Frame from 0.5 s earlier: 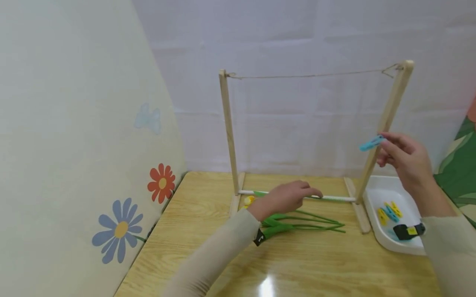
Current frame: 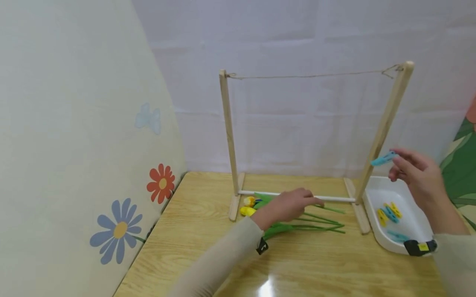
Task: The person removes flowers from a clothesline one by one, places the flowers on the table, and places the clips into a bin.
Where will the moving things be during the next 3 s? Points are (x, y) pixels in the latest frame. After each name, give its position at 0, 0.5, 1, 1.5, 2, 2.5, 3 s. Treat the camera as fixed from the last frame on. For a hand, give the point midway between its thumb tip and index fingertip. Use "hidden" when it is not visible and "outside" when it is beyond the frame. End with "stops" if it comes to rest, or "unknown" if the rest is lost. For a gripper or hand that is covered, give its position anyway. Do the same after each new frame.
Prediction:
light blue clothespin: (383, 159) (398, 177) (410, 196) (416, 203) (420, 207) (409, 229) (409, 229)
left hand: (296, 204) (295, 211) (295, 212) (296, 214) (297, 214) (295, 214) (289, 214)
right hand: (374, 155) (386, 173) (398, 191) (402, 197) (404, 198) (403, 198) (398, 194)

